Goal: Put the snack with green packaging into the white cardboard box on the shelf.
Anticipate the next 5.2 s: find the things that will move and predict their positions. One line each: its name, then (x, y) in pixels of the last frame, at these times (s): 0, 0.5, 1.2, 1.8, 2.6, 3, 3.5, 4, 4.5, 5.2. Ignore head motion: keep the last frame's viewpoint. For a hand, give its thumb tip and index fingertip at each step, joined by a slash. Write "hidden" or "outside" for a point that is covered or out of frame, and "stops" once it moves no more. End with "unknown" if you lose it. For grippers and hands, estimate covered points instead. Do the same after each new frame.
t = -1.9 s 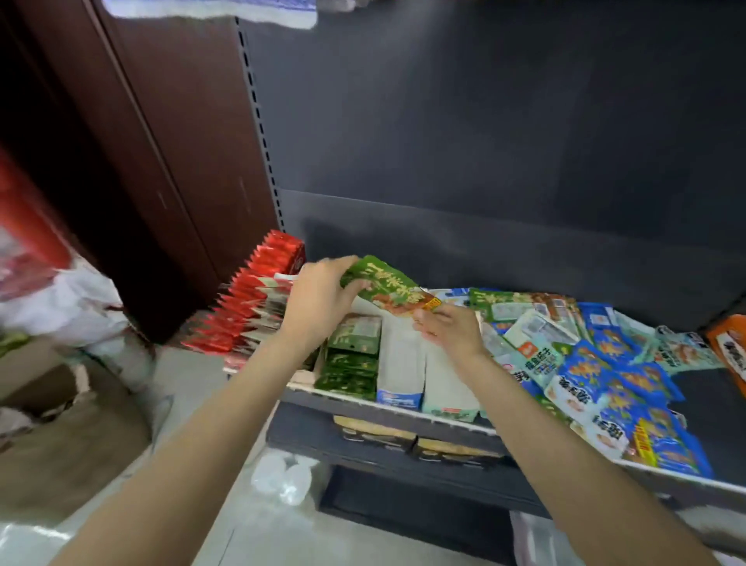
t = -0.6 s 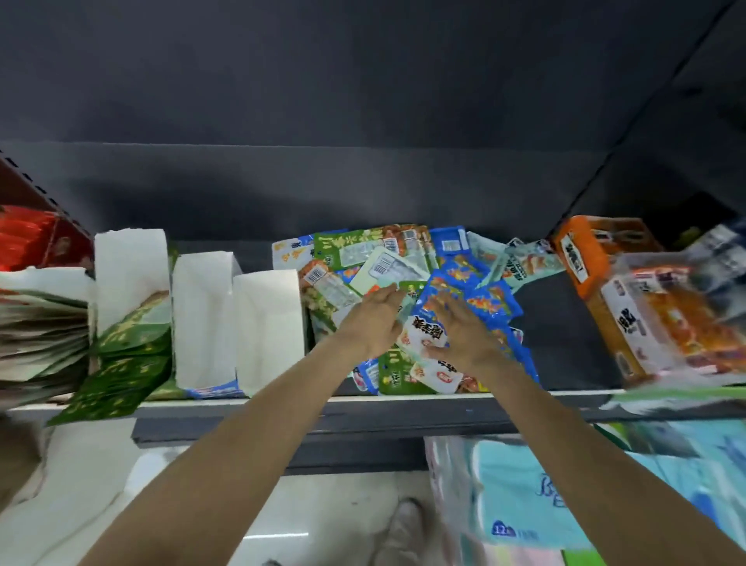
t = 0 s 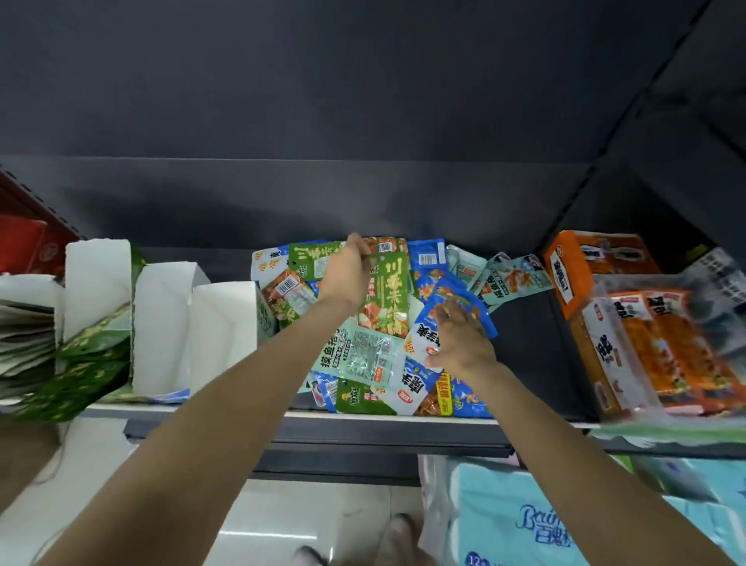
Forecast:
green snack packet: (386, 292) (302, 264) (74, 313) (94, 331) (94, 331) (94, 331) (94, 331) (94, 331) hidden hidden
green snack packet: (364, 398) (364, 398) (364, 398) (368, 391) (374, 382) (349, 344) (145, 292) (45, 303) (69, 314) (97, 326)
mint-green snack packet: (361, 356) (361, 356) (361, 356) (361, 356) (361, 356) (361, 356) (361, 356) (361, 356) (361, 356) (384, 331)
left hand: (366, 259)/(367, 258) (268, 241)/(255, 225) outside/(15, 302) (136, 338)/(166, 322) (360, 379)/(334, 369) (316, 313)/(314, 315) (73, 278)/(84, 275) outside (74, 328)/(93, 305) (351, 324)/(343, 275)
right hand: (426, 355)/(438, 296) (297, 263)/(329, 278) (63, 317)/(70, 314) (239, 336)/(231, 325) (401, 358)/(419, 320) (385, 349)/(399, 301) (157, 294)/(151, 284) (45, 297)/(49, 289) (144, 314)/(131, 291) (373, 323)/(392, 270)

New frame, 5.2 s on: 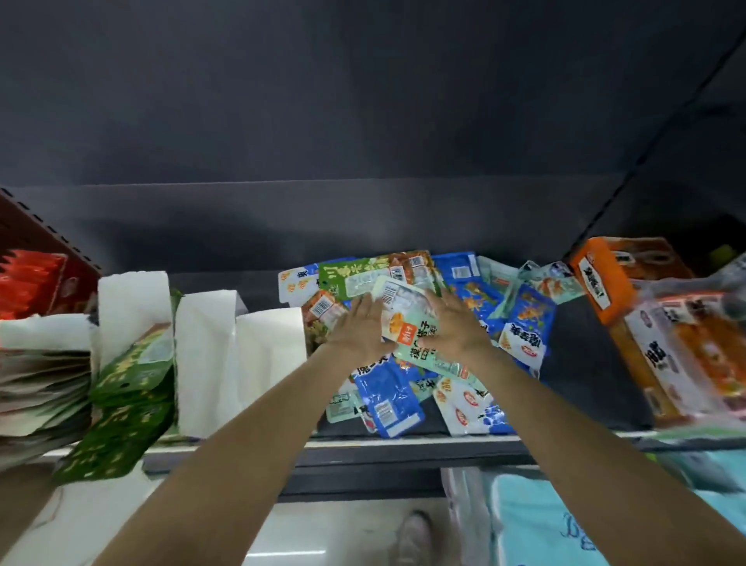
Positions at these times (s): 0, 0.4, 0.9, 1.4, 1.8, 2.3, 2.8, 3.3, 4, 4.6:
cream snack packet with red label: (402, 303) (400, 293) (394, 293) (361, 273) (182, 252) outside outside outside hidden hidden
mint-green snack packet: (429, 348) (447, 328) (439, 299) (439, 330) (439, 330) (439, 330) (439, 330) (439, 330) (427, 300) (328, 312)
left hand: (395, 343)/(381, 292) (402, 352)/(391, 282) (344, 297)/(371, 264) (342, 284)/(341, 281) (153, 248)/(139, 229) outside outside (198, 334)/(220, 306) (396, 354)/(364, 313) (292, 300)/(291, 302)
right hand: (416, 340)/(429, 285) (431, 290)/(437, 289) (436, 271)/(441, 271) (404, 277)/(411, 245) (217, 258)/(213, 249) (12, 330)/(23, 334) (29, 339)/(20, 328) (285, 333)/(277, 312) (434, 324)/(434, 314) (327, 328)/(324, 318)

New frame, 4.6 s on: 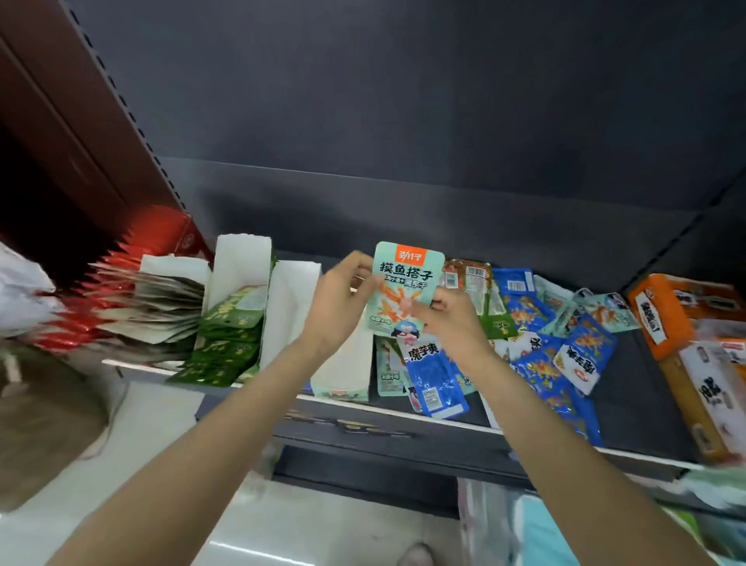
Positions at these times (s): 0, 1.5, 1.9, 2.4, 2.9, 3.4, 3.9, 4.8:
mint-green snack packet: (403, 289) (336, 379) stops
green snack packet: (480, 294) (480, 294) (480, 294) (480, 298) (388, 259) (210, 273) (234, 307) (236, 302)
left hand: (379, 271)/(378, 272) (449, 328)/(448, 317) (471, 346)/(467, 297) (456, 277)/(449, 285) (369, 244)/(368, 244) (169, 247)/(179, 244) (211, 326)/(228, 314) (404, 295)/(417, 256)
right hand: (402, 301)/(400, 293) (481, 350)/(476, 328) (489, 348)/(498, 297) (488, 312)/(505, 261) (408, 271)/(403, 271) (223, 280)/(212, 288) (265, 326)/(248, 306) (460, 324)/(474, 277)

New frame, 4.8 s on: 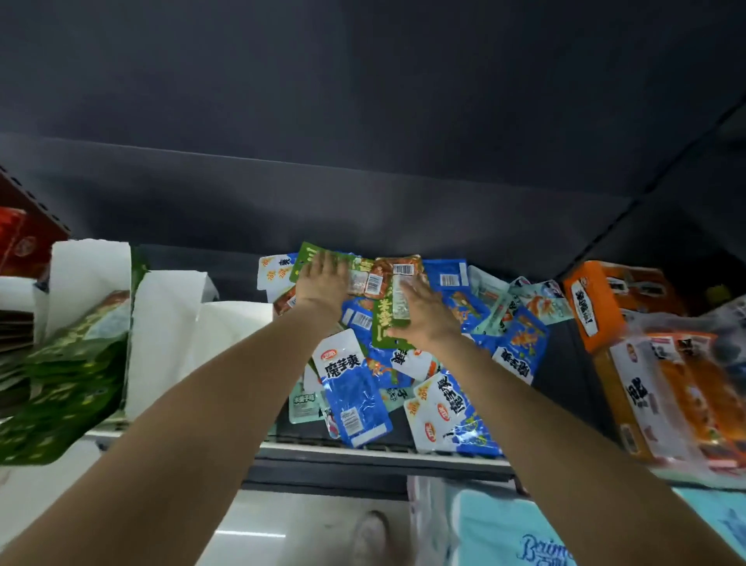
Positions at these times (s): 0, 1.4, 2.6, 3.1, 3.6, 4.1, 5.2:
green snack packet: (346, 272) (31, 268) (77, 330) (77, 330) (77, 330) hidden hidden
green snack packet: (396, 300) (396, 300) (396, 300) (400, 292) (389, 246) (127, 238) (82, 317)
left hand: (323, 298)/(338, 251) outside (292, 303)/(299, 285) (356, 326)/(358, 291) (365, 270)/(352, 270) (64, 246)/(30, 239) (243, 297)/(269, 275)
right hand: (387, 329)/(403, 273) (27, 298)/(54, 293) (350, 315)/(348, 288) (395, 329)/(396, 312) (393, 246)/(396, 240) (125, 258)/(145, 271) (324, 307)/(326, 295)

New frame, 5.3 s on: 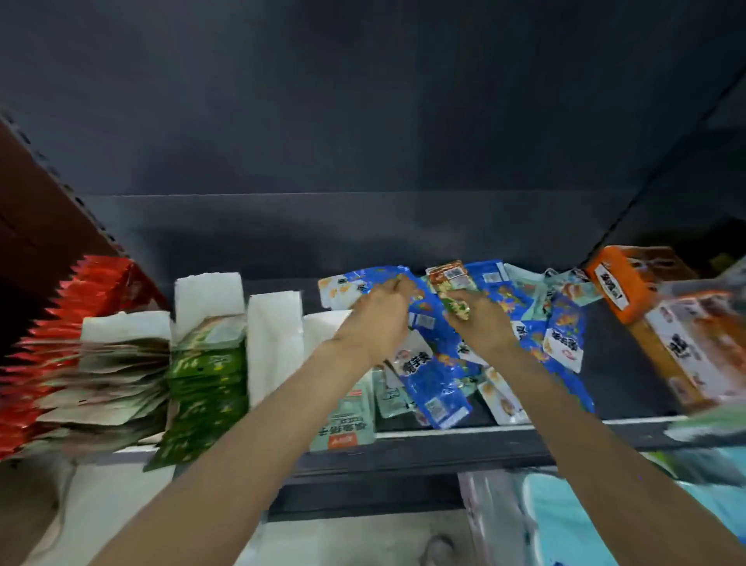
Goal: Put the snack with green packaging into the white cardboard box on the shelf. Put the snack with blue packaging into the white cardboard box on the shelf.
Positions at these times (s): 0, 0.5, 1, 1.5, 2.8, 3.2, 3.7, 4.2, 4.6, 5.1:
green snack packet: (452, 286) (459, 287) (477, 276) (277, 277) (209, 335) (209, 335) (209, 335) hidden hidden hidden
green snack packet: (369, 317) (369, 317) (369, 317) (369, 317) (369, 317) (390, 327) (436, 297) (301, 249) (196, 314) (202, 324)
left hand: (392, 306)/(405, 280) (430, 327)/(417, 298) (438, 270)/(431, 272) (218, 288)/(216, 289) (413, 351)/(400, 319) (435, 368)/(393, 321) (408, 308)/(426, 287) (271, 261)/(264, 265) (134, 306)/(128, 292) (218, 330)/(224, 316)
right hand: (447, 311)/(450, 291) (480, 297)/(476, 299) (493, 268)/(495, 240) (288, 280)/(277, 278) (420, 364)/(438, 307) (471, 360)/(464, 310) (451, 304)/(442, 273) (315, 269)/(342, 288) (199, 323)/(200, 326) (259, 339)/(232, 312)

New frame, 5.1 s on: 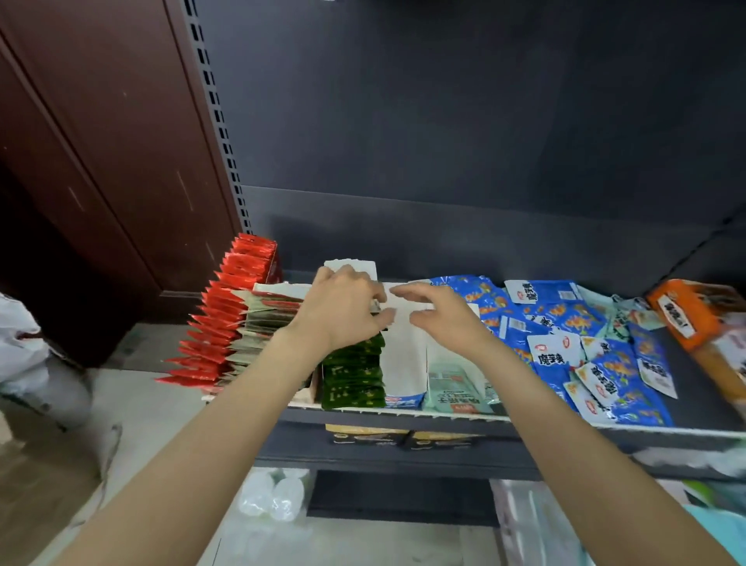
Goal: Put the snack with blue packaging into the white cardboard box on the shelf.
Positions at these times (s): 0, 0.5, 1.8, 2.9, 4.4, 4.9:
blue and white snack packet: (551, 368) (551, 368) (492, 295) (410, 384) outside outside
blue and white snack packet: hidden hidden (542, 339) (542, 339) (503, 346) (530, 313)
left hand: (394, 300)/(385, 292) (566, 329)/(554, 302) (493, 287)/(486, 276) (396, 385)/(397, 383) (511, 358)/(505, 329) (527, 317)/(513, 311)
right hand: (412, 314)/(389, 290) (581, 347)/(590, 324) (489, 307)/(495, 316) (429, 393)/(418, 386) (533, 349)/(528, 339) (568, 313)/(586, 298)

